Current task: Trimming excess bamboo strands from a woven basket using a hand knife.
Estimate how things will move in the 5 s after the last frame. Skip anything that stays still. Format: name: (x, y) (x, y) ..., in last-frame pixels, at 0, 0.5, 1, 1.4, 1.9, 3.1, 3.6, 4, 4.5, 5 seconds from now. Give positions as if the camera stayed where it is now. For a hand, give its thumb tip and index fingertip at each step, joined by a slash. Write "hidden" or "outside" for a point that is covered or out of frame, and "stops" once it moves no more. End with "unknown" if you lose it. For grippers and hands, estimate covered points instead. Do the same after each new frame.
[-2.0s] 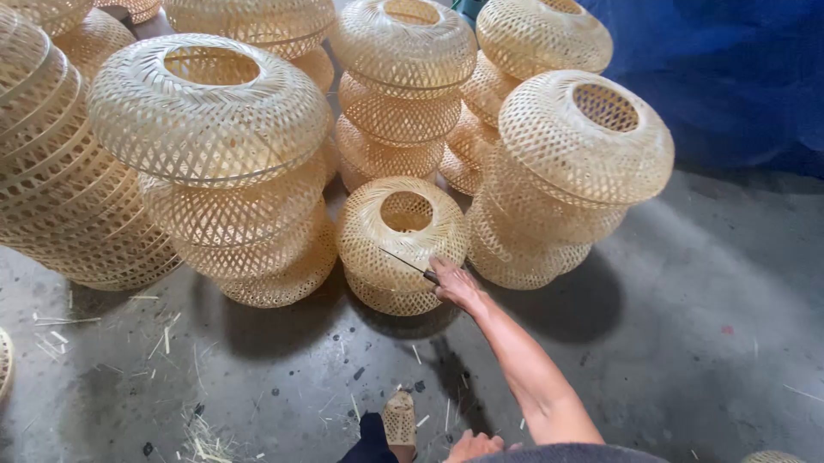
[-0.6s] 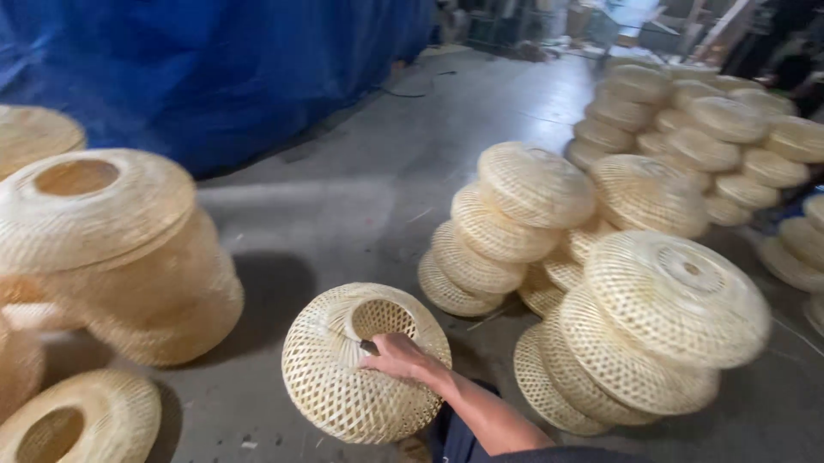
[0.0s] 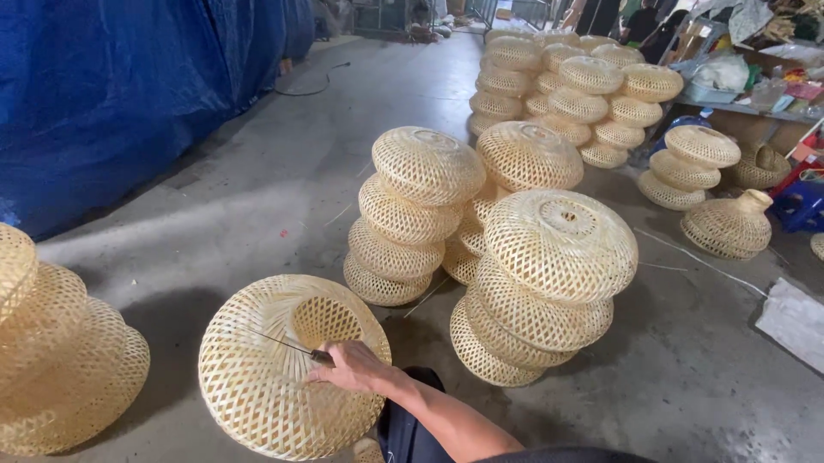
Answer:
round woven bamboo basket: (295, 364) (320, 328) (323, 331) (303, 369) (300, 373) (281, 373) (269, 376) (262, 381) (259, 387) (245, 363)
dark-bladed hand knife: (315, 355) (343, 335) (427, 322) (421, 318) (408, 330) (413, 359) (382, 340) (352, 344) (356, 347) (411, 340)
right hand: (308, 377)/(325, 360) (333, 363)/(344, 336) (399, 318)/(405, 300) (408, 331)/(411, 329) (388, 356)/(393, 339) (412, 389)/(408, 354) (360, 363)/(356, 346) (330, 370)/(329, 347) (333, 377)/(334, 362) (394, 339)/(382, 328)

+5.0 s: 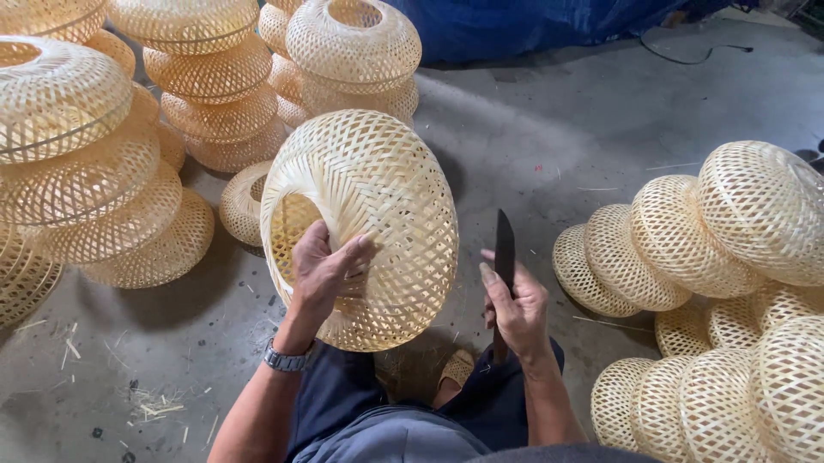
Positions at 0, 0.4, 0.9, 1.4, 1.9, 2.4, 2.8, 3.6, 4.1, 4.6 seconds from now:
round woven bamboo basket: (359, 229) (367, 251) (368, 255) (374, 237) (366, 234) (364, 233) (358, 233) (328, 221) (342, 238) (351, 227)
dark-bladed hand knife: (502, 283) (463, 256) (431, 253) (486, 274) (453, 262) (431, 264) (475, 252) (425, 256) (493, 290) (453, 264)
left hand: (362, 239)/(357, 223) (362, 248)/(362, 235) (370, 254)/(369, 243) (357, 228)/(364, 221) (369, 233)/(367, 225) (367, 240)/(368, 230) (365, 243)/(363, 235) (374, 260)/(360, 248) (359, 258)/(353, 246) (361, 257)/(357, 249)
right hand: (489, 274)/(479, 261) (437, 265)/(430, 243) (435, 268)/(424, 249) (470, 253)/(461, 238) (417, 268)/(427, 250) (406, 272)/(409, 252) (461, 246)/(459, 219) (413, 269)/(414, 215) (491, 226)/(500, 195) (444, 271)/(457, 220)

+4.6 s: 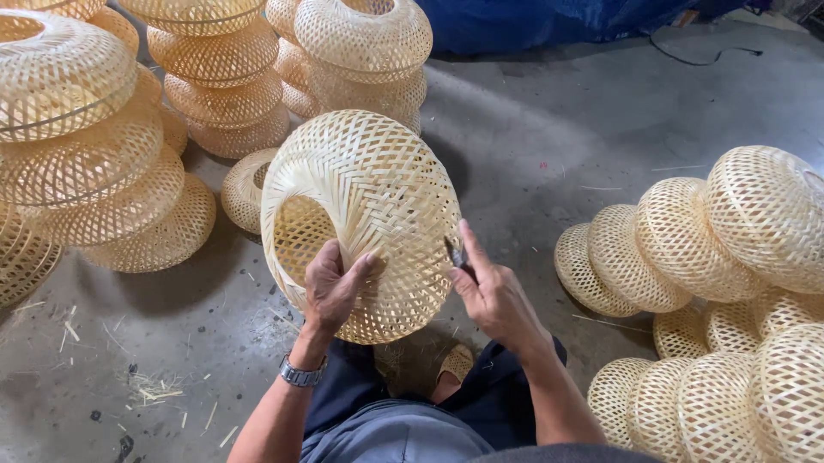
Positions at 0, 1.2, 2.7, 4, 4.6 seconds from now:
round woven bamboo basket: (360, 225) (334, 221) (370, 241) (367, 243) (372, 236)
dark-bladed hand knife: (463, 266) (443, 279) (463, 266) (458, 265) (515, 279)
left hand: (370, 256)/(366, 248) (379, 267)/(360, 258) (374, 264)/(368, 250) (366, 269)/(366, 244) (357, 271)/(356, 248)
right hand: (454, 273)/(469, 222) (424, 277)/(416, 231) (431, 275)/(446, 248) (456, 275)/(443, 251) (463, 267)/(474, 214)

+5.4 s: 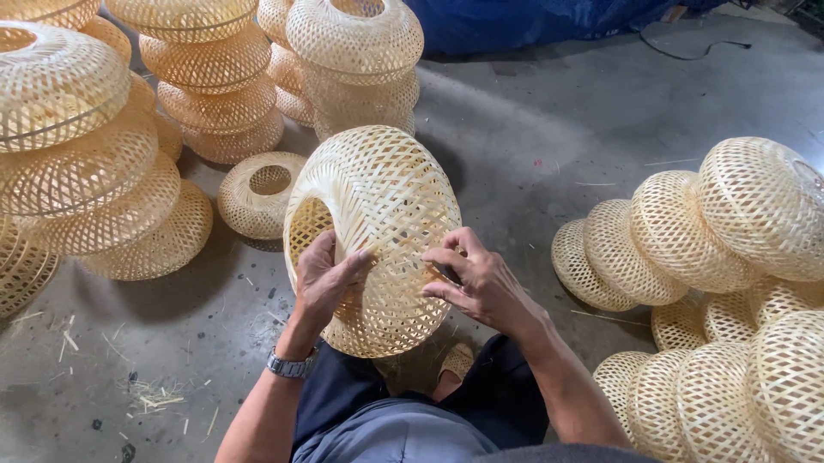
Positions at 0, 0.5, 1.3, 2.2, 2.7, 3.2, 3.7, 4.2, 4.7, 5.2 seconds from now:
round woven bamboo basket: (372, 240) (374, 242) (364, 229) (369, 232) (359, 224) (342, 228) (350, 234) (357, 242) (346, 233) (343, 235)
dark-bladed hand knife: (449, 274) (451, 275) (476, 298) (476, 306) (480, 317) (478, 304) (472, 311) (472, 301) (477, 284) (468, 253)
left hand: (365, 251)/(362, 234) (365, 254)/(362, 240) (374, 279)/(364, 257) (322, 204)/(352, 193) (348, 223)/(351, 214) (353, 244)/(357, 221) (383, 276)/(377, 240) (319, 232)/(328, 236) (341, 225)/(339, 218) (340, 233)/(337, 217)
right hand: (425, 294)/(424, 254) (424, 295)/(427, 263) (433, 280)/(451, 231) (437, 284)/(454, 237) (474, 284)/(473, 256) (438, 284)/(466, 244) (417, 299)/(460, 231) (426, 319)/(465, 253) (465, 274)/(476, 236) (450, 245)/(444, 216)

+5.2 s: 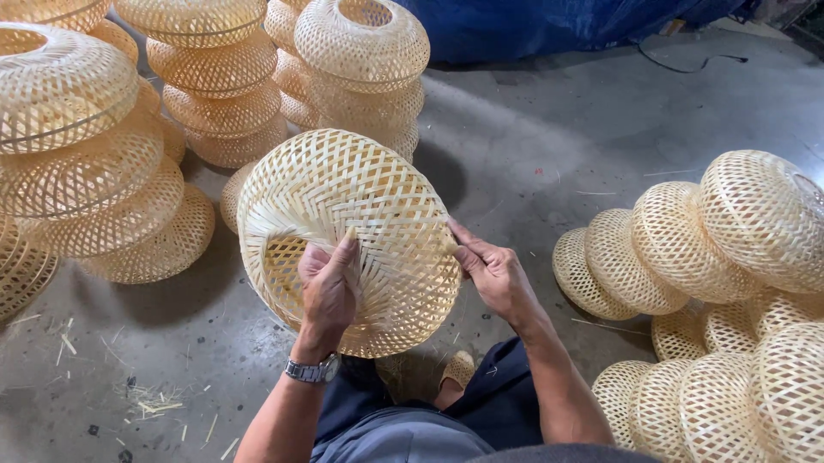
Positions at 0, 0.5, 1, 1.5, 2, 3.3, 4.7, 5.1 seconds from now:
round woven bamboo basket: (350, 242) (352, 243) (358, 224) (367, 231) (370, 231) (417, 241) (398, 233) (404, 229)
dark-bladed hand knife: (474, 261) (514, 285) (505, 318) (503, 326) (468, 381) (507, 305) (566, 321) (549, 280)
left hand: (347, 239)/(344, 223) (341, 240)/(340, 228) (363, 245)/(360, 235) (385, 250)/(383, 232) (381, 249)/(379, 230) (386, 225)/(392, 225) (382, 224)/(385, 231) (387, 226)/(393, 217)
right hand: (456, 253)/(451, 224) (497, 250)/(500, 228) (487, 252)/(474, 227) (490, 257)/(486, 236) (471, 324)/(467, 331) (482, 311)/(509, 250) (580, 257)/(600, 230) (530, 277)/(547, 243)

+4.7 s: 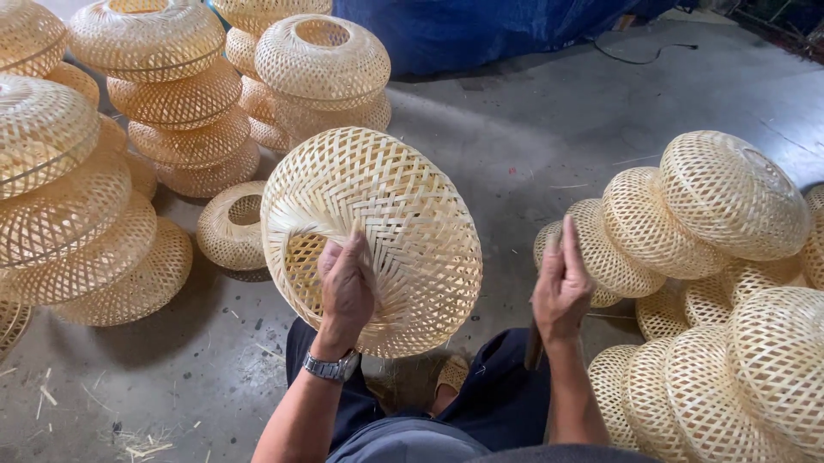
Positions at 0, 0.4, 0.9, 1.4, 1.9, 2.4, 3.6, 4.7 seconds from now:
round woven bamboo basket: (371, 242) (376, 237) (359, 242) (361, 249) (368, 250) (330, 240) (351, 238) (402, 245)
dark-bladed hand knife: (541, 309) (519, 271) (468, 264) (454, 274) (487, 265) (448, 273) hidden hidden
left hand: (354, 235)/(358, 241) (359, 236)/(364, 227) (378, 252)/(380, 230) (377, 253)/(381, 228) (371, 266)/(377, 244) (381, 269)/(374, 251) (420, 271)/(409, 259) (419, 272)/(418, 256)
right hand: (546, 246)/(562, 218) (501, 270)/(515, 237) (450, 272)/(456, 251) (450, 277)/(458, 265) (463, 268)/(464, 241) (435, 282)/(449, 225) (473, 275)/(473, 237) (486, 291)/(496, 247)

